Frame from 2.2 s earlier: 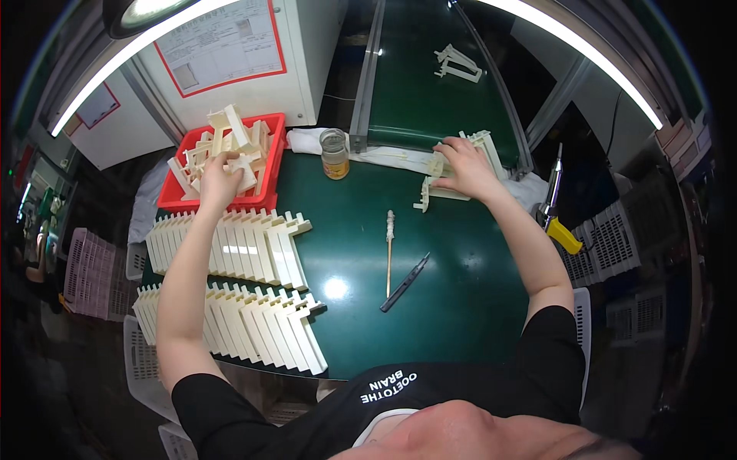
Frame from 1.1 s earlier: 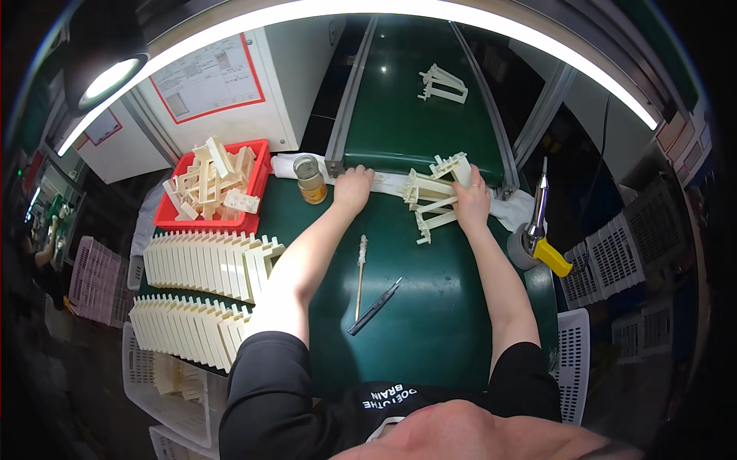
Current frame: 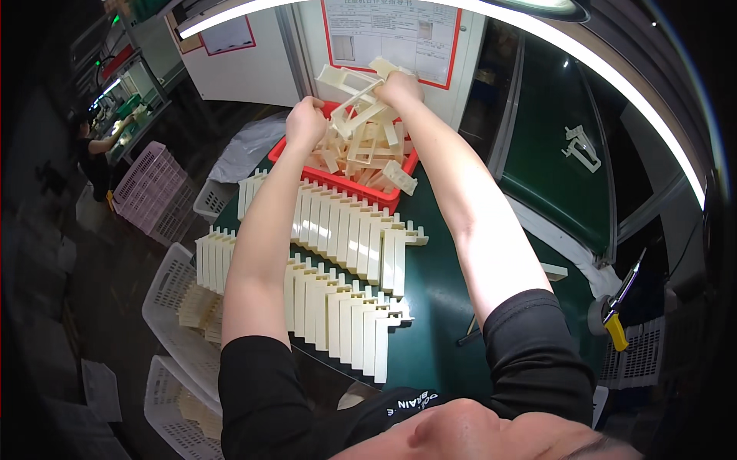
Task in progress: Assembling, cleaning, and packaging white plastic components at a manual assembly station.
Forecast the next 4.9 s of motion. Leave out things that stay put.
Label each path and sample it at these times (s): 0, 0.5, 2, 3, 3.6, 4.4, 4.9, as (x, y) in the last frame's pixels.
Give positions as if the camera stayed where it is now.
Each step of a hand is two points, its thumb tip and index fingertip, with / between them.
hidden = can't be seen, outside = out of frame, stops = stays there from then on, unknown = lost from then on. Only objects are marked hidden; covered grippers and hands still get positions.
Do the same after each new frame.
wooden swab stick with white cloth tip: (471, 327) (471, 327) (483, 294) (531, 261) (518, 271) (527, 272) (596, 172)
bunch of white plastic frames: (362, 95) (370, 110) (373, 130) stops
white plastic frame: (553, 273) (553, 273) (469, 217) (425, 219) (468, 254) (267, 116) (275, 140)
left hand: (321, 106)/(318, 105) (365, 137)/(342, 98) (489, 206)/(490, 216) (440, 230)/(446, 205) (473, 257)/(476, 243) (279, 121)/(274, 128) (281, 143)/(267, 152)
right hand: (379, 90)/(389, 83) (362, 91)/(370, 64) (510, 259)/(506, 256) (524, 258)/(523, 254) (504, 267)/(504, 280) (534, 264)/(528, 272) (581, 173)/(589, 164)

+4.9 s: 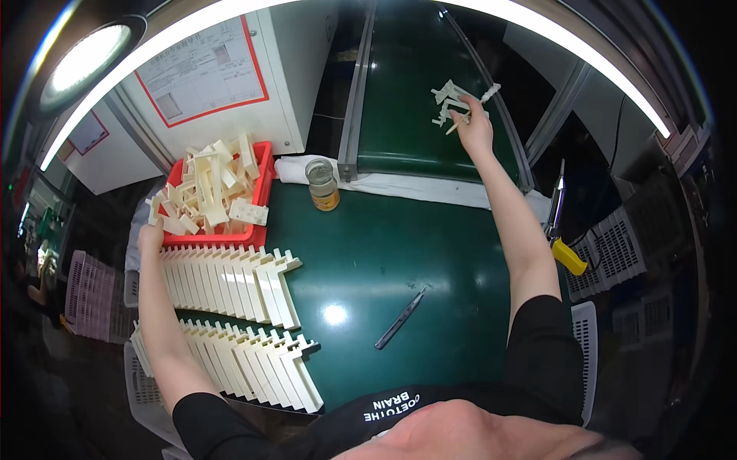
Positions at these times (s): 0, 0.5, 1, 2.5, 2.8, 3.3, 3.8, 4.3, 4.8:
wooden swab stick with white cloth tip: (474, 107) (476, 104) (428, 265) (445, 263) (444, 275) (473, 336) (484, 319) (421, 362) (486, 323)
white plastic frame: (453, 110) (446, 118) (410, 285) (410, 268) (408, 270) (383, 366) (381, 364) (378, 369) (368, 372)
white plastic frame: (459, 95) (455, 101) (378, 263) (415, 227) stops
left hand: (162, 216)/(156, 228) (158, 229)/(151, 239) (373, 419)/(378, 380) (401, 374)/(392, 344) (400, 366)/(393, 335) (353, 346)/(389, 334) (360, 349)/(390, 334) (364, 351)/(391, 336) (358, 353)/(381, 335)
right hand: (458, 114)/(465, 102) (460, 119)/(463, 112) (416, 285)/(410, 273) (427, 274)/(433, 269) (427, 290)/(430, 273) (456, 344)/(461, 330) (478, 321)/(475, 315) (423, 355)/(416, 364) (500, 330)/(476, 336)

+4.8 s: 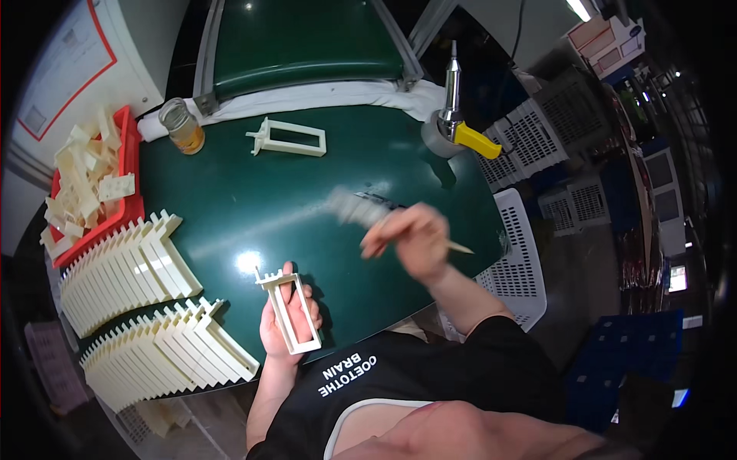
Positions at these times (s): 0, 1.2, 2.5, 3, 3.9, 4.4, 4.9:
wooden swab stick with white cloth tip: (394, 220) hidden (336, 293) (329, 298) (346, 283) (339, 307) (369, 268)
white plastic frame: (291, 310) (292, 306) (301, 307) (306, 306) (303, 302) stops
left hand: (271, 294)/(288, 266) (272, 287)/(288, 259) (283, 292)/(298, 263) (286, 292)/(302, 262) (285, 288)/(298, 259) (280, 289)/(296, 263) (274, 288)/(295, 268)
right hand: (414, 225)/(388, 237) (468, 146)/(484, 141) (316, 285)/(324, 302) (318, 289)/(326, 303) (341, 282)/(341, 290) (325, 293)/(337, 313) (380, 250)/(370, 274)

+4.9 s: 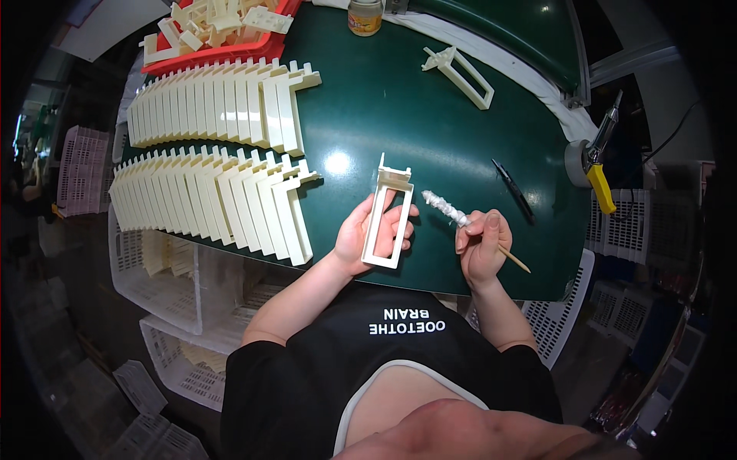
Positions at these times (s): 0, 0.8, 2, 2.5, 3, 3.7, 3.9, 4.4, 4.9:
wooden swab stick with white cloth tip: (474, 229) (465, 257) (441, 243) (353, 246) (351, 237) (375, 240) (426, 252) (455, 258) (453, 245)
white plastic frame: (388, 219) (419, 222) (394, 212) (317, 214) (318, 210) (327, 213) (377, 225) (401, 205) (380, 202)
nested stack of white plastic frames: (275, 220) (275, 220) (275, 220) (275, 220) (275, 220) (285, 219) (325, 234) (393, 192) (409, 184)
white plastic frame: (294, 223) (294, 223) (294, 223) (294, 223) (297, 218) (306, 222) (353, 237) (398, 200) (392, 189)
left hand: (372, 194)/(404, 188) (403, 232)/(411, 205) (385, 217)/(384, 192) (295, 286)/(288, 267) (310, 284)/(282, 255) (308, 273)/(279, 244) (335, 257)/(320, 225) (385, 213)/(398, 193) (365, 202)/(405, 193)
right hand: (494, 219)/(471, 234) (460, 253)/(461, 255) (408, 263)/(408, 253) (335, 265)/(331, 259) (332, 259)/(330, 248) (356, 260)/(352, 253) (403, 272)/(392, 268) (416, 272)/(406, 260) (404, 264)/(391, 252)

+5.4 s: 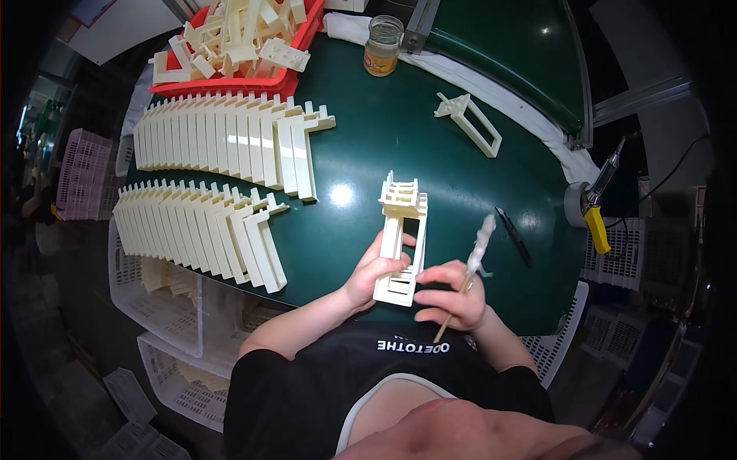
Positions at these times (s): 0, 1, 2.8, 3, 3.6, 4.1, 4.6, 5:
wooden swab stick with white cloth tip: (468, 276) (460, 279) (455, 285) (461, 275) (463, 271) (495, 299) (499, 259) (460, 280)
white plastic frame: (398, 253) (417, 278) (409, 247) (423, 247) (429, 241) (460, 252) (487, 218) (481, 228)
nested stack of white plastic frames: (407, 235) (424, 260) (399, 234) (387, 240) (396, 232) (403, 231) (398, 237) (403, 253)
white plastic frame: (402, 244) (420, 270) (406, 244) (410, 247) (418, 240) (407, 242) (399, 250) (402, 267)
left hand: (399, 263)/(411, 240) (405, 288)/(418, 253) (401, 256)/(368, 205) (396, 272)/(357, 220) (400, 261)/(368, 208) (382, 262)/(390, 212) (370, 260)/(396, 231) (376, 267)/(399, 256)
right hand: (430, 312)/(424, 291) (451, 272)/(451, 290) (418, 307)/(417, 296) (436, 291)/(436, 285) (432, 290)/(436, 282) (450, 304)/(455, 300) (474, 267)/(477, 258) (472, 287)/(462, 279)

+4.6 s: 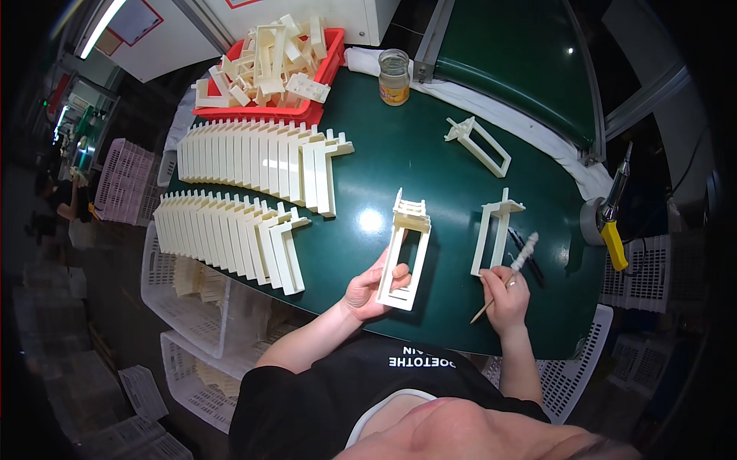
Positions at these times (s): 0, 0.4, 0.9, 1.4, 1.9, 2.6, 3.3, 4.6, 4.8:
wooden swab stick with white cloth tip: (507, 276) (461, 292) (453, 291) (457, 295) (445, 313) (452, 330) (499, 296) (448, 288) (421, 327)
nested stack of white plastic frames: (404, 250) (409, 264) (417, 275) (420, 279) (420, 282) (417, 263) (414, 261) (420, 287) (419, 286)
white plastic frame: (404, 261) (407, 277) (412, 288) (416, 291) (416, 292) (419, 274) (497, 258) (485, 256) (485, 256)
left hand: (379, 271)/(408, 247) (386, 279)/(409, 271) (393, 286)/(420, 261) (397, 289)/(423, 262) (399, 287)/(426, 265) (397, 281)/(415, 249) (390, 268)/(412, 247) (399, 281)/(424, 265) (400, 279)/(423, 264)
right hand: (483, 283)/(485, 274) (472, 298)/(465, 291) (453, 284)/(449, 294) (457, 290)/(452, 301) (445, 301)/(443, 311) (434, 348)/(430, 336) (489, 306)/(493, 300) (441, 297)/(440, 303) (421, 323)/(420, 325)

